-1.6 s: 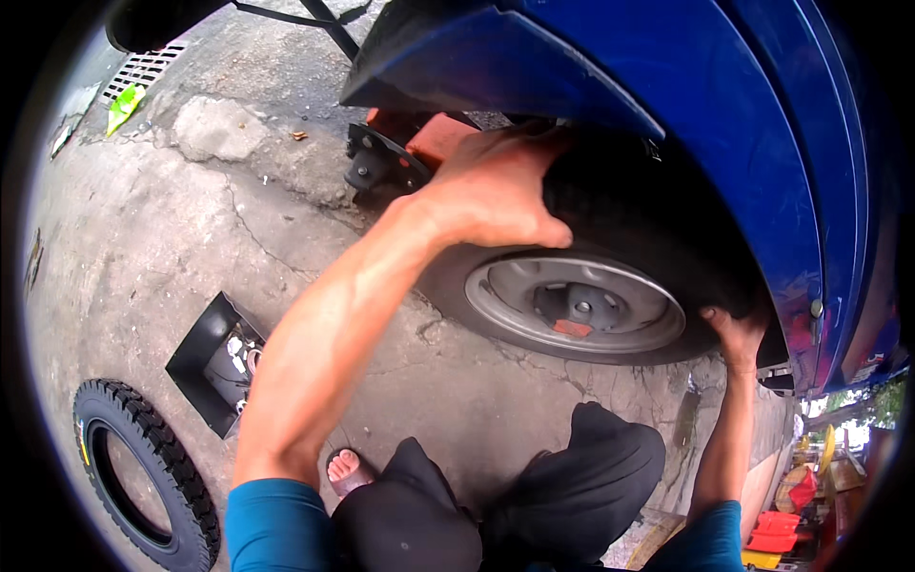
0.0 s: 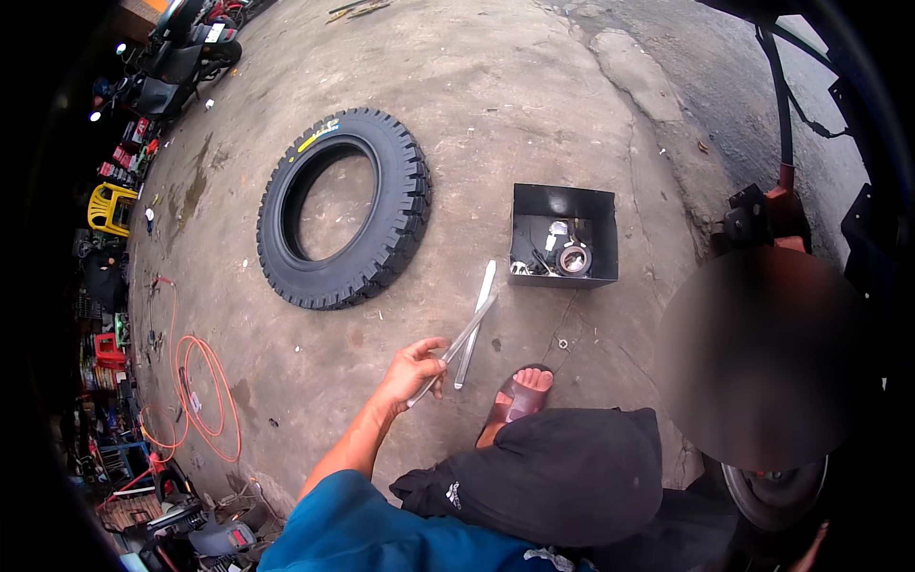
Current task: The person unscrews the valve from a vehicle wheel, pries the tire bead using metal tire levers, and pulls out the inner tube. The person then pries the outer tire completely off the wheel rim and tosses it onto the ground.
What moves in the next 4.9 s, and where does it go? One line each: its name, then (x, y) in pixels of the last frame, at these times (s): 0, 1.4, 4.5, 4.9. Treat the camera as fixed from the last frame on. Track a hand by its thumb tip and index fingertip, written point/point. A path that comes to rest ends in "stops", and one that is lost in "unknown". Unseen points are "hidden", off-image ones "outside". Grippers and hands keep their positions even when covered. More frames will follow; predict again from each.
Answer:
metal tire lever: (453, 350) (460, 299) (750, 363) (728, 342)
worn black tire: (775, 479) (749, 442) (779, 447) (763, 436)
left hand: (444, 364)/(448, 347) (473, 306)/(471, 301) (720, 402)/(722, 387) (689, 383)/(699, 376)
right hand: (828, 521)/(822, 523) (784, 536)/(786, 535) (782, 538)/(792, 534) (781, 525)/(788, 520)

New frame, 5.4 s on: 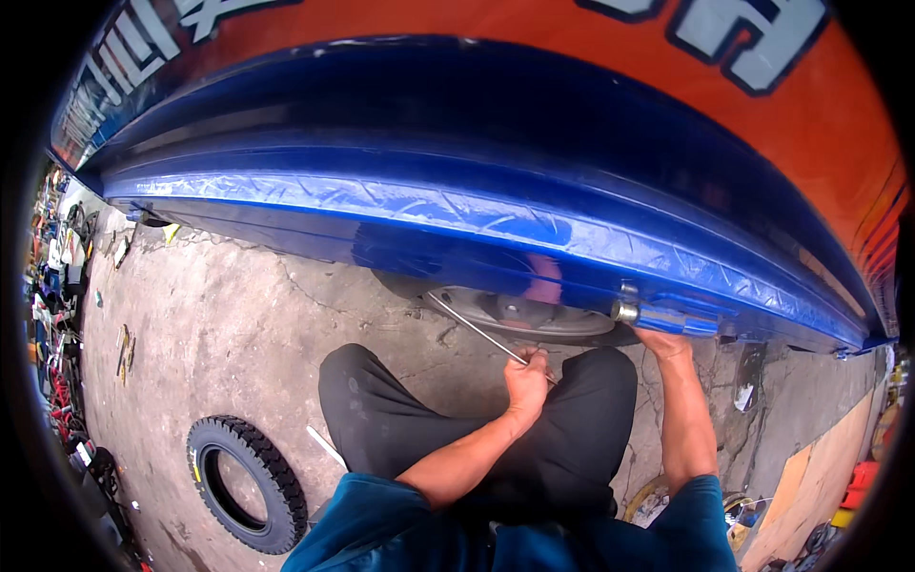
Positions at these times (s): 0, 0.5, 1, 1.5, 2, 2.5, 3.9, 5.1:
metal tire lever: (489, 336) (505, 320) (522, 309) (522, 306) (514, 311) stops
metal tire lever: (327, 448) (327, 448) (327, 448) (327, 448) (353, 454) (347, 456) (362, 439) (360, 357)
worn black tire: (508, 307) (496, 303) (476, 302) (523, 295) (528, 281) (504, 288) (553, 277) (487, 295)
left hand: (536, 353)/(532, 354) (575, 329)/(572, 340) (572, 315)/(577, 314) (547, 322)/(547, 313) (363, 468)/(355, 469) (368, 477)/(371, 477) (369, 440)/(372, 439) (329, 415)/(330, 385)
right hand: (626, 305)/(641, 284) (620, 251)/(564, 247) (541, 272)/(532, 261) (600, 238)/(599, 225) (599, 237)/(623, 207) (575, 255)/(614, 210) (655, 231)/(647, 219) (558, 277)/(579, 248)

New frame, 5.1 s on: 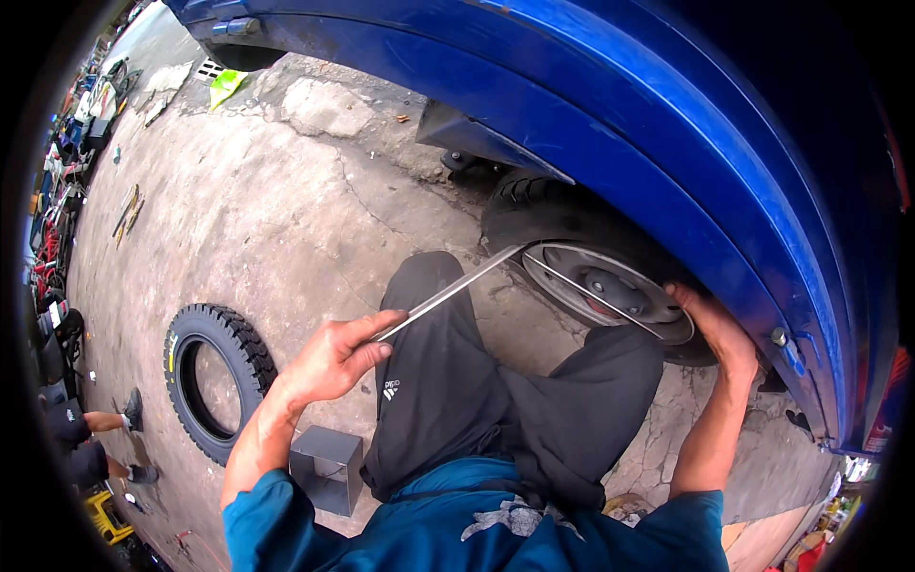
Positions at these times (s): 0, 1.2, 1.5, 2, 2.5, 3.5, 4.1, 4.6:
metal tire lever: (446, 292) (524, 309) (561, 318) (587, 354) (493, 301) (535, 302) (585, 316) (676, 329)
worn black tire: (600, 272) (597, 266) (598, 269) (605, 273) (603, 277) (608, 282) (620, 278) (588, 252)
left hand: (386, 349)/(396, 314) (511, 376)/(503, 349) (592, 372)/(581, 365) (601, 396)/(603, 390) (491, 371)/(485, 346) (502, 366)/(497, 329) (610, 367)/(597, 364) (703, 351)/(708, 355)
right hand: (678, 280)/(696, 262) (667, 271)/(686, 253) (666, 271)/(682, 254) (710, 300)/(718, 285) (704, 301)/(703, 280) (712, 289)/(681, 271) (717, 275)/(696, 260) (719, 296)/(724, 284)

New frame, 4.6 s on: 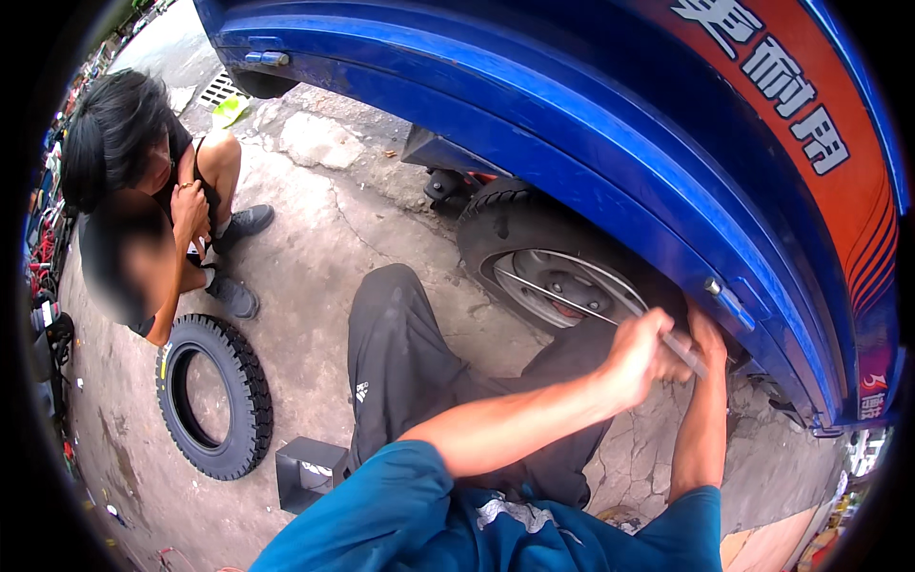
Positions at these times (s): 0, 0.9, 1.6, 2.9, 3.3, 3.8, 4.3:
metal tire lever: (643, 312) (496, 284) (507, 305) (480, 298) (490, 258) (535, 317) (629, 358)
worn black tire: (572, 269) (588, 283) (577, 281) (590, 275) (577, 282) (597, 278) (583, 274)
left hand: (672, 333)/(679, 338) (436, 332)/(446, 298) (492, 364)/(481, 334) (430, 356)/(443, 320) (431, 285)/(447, 262) (565, 359)/(551, 343) (641, 380)/(648, 378)
right hand: (697, 301)/(702, 291) (654, 285)/(670, 265) (651, 292)/(673, 273) (657, 289)/(667, 281) (651, 306)/(668, 280) (664, 264)/(650, 236) (682, 280)/(672, 256)

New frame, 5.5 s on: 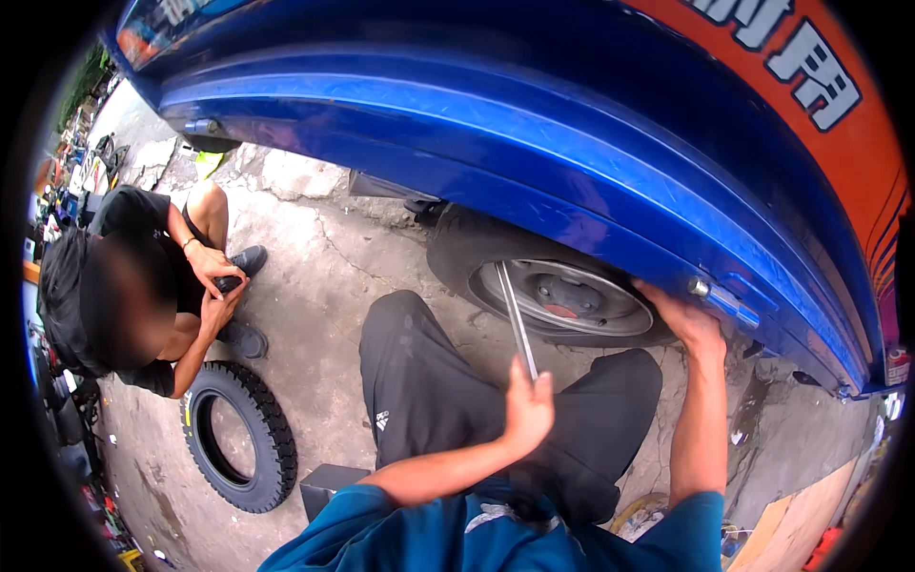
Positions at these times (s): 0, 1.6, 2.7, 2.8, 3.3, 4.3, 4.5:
metal tire lever: (518, 326) (517, 325) (437, 306) (443, 293) (506, 318) (480, 294) (498, 280)
worn black tire: (552, 279) (547, 280) (540, 280) (532, 278) (533, 277) (553, 285) (559, 288)
left hand: (545, 371)/(529, 350) (539, 365)/(518, 346) (417, 350)/(418, 319) (419, 330)/(424, 304) (528, 362)/(517, 346) (437, 345)/(450, 306) (453, 329)/(467, 294)
right hand: (664, 260)/(643, 251) (587, 231)/(606, 214) (585, 233)/(604, 210) (581, 233)/(599, 204) (554, 231)/(564, 184) (621, 239)/(633, 221) (612, 245)/(626, 233)

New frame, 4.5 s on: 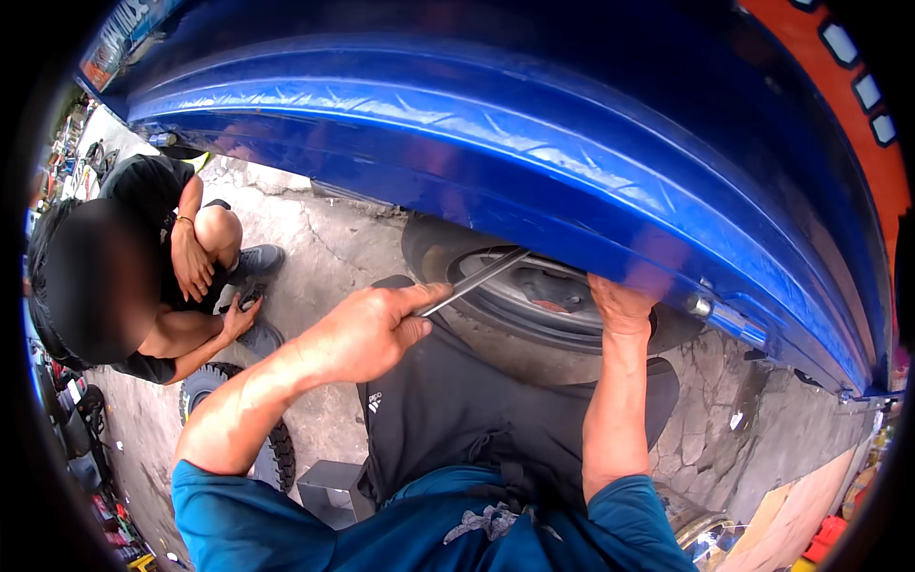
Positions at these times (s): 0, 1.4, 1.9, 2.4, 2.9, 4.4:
metal tire lever: (470, 283) (451, 395) (476, 398) stops
worn black tire: (543, 283) (565, 248) (573, 252) (568, 257) stops
black rubber inner tube: hidden hidden hidden (550, 323) (527, 316) (544, 324)
left hand: (426, 334)/(441, 295) (416, 415)/(416, 398) (512, 335)/(532, 315) (510, 338)/(526, 323) (485, 354)/(490, 343) (504, 377)/(511, 347)
right hand: (601, 236)/(616, 223) (728, 307)/(710, 286) (717, 327)/(708, 311) (536, 343)/(541, 322) (517, 335)/(523, 336) (517, 322)/(522, 320)

